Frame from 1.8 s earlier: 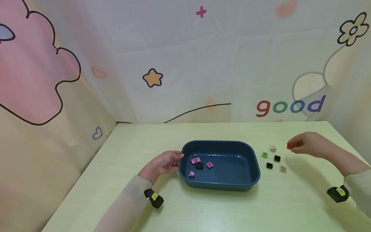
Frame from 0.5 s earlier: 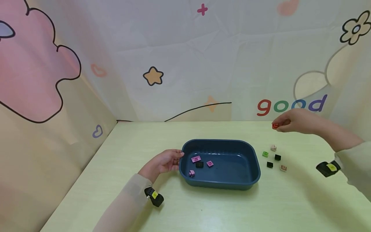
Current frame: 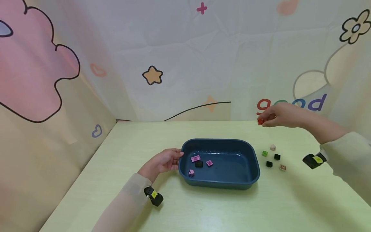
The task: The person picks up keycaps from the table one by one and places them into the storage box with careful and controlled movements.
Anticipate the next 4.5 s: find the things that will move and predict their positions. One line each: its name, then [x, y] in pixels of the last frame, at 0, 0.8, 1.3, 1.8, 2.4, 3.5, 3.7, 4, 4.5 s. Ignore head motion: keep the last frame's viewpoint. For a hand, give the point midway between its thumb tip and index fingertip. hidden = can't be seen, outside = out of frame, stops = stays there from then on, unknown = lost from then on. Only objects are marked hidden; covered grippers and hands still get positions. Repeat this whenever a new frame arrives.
red keycap: [261, 121] [233, 129] [222, 133] [215, 139] [209, 146] [207, 154] stops
right hand: [258, 124] [231, 131] [221, 134] [214, 139] [209, 146] [206, 153] stops

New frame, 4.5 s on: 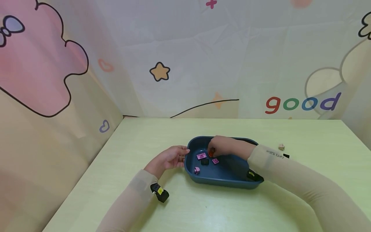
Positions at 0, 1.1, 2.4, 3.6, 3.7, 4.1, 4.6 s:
right hand: [211, 153] [215, 142] [274, 143] [290, 163] stops

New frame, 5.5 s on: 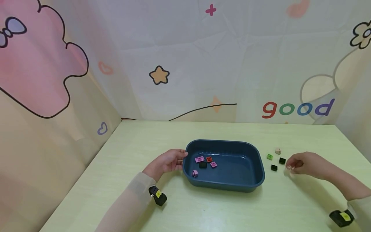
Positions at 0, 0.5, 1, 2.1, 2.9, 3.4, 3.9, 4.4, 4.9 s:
beige keycap: [289, 168] [289, 159] [279, 144] [231, 132] [212, 148] [208, 154] [205, 162] [205, 165] [205, 168]
right hand: [285, 165] [283, 158] [273, 145] [230, 133] [212, 147] [209, 152] [205, 159] [206, 163] [206, 165]

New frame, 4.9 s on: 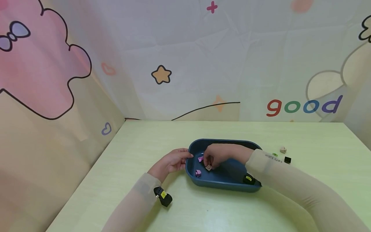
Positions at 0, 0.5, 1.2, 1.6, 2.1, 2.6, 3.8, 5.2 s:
right hand: [210, 164] [208, 164] [222, 143] [231, 138] [258, 135] [279, 147] [276, 163] [278, 162]

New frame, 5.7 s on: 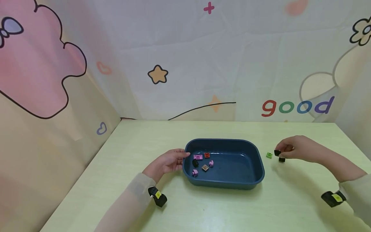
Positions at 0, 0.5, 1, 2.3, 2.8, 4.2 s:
black keycap: [277, 153] [268, 139] [245, 134] [214, 152] [216, 157] [216, 161]
right hand: [273, 152] [264, 140] [243, 135] [215, 150] [216, 154] [216, 157]

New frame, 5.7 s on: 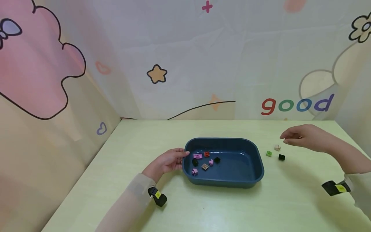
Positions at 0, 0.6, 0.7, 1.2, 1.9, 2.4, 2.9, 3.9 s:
black keycap: [282, 157] [282, 157] [282, 157] [281, 157] [281, 157] [283, 154] [275, 145] [248, 130]
right hand: [277, 140] [279, 152] [279, 154] [278, 155] [278, 155] [280, 152] [272, 145] [247, 131]

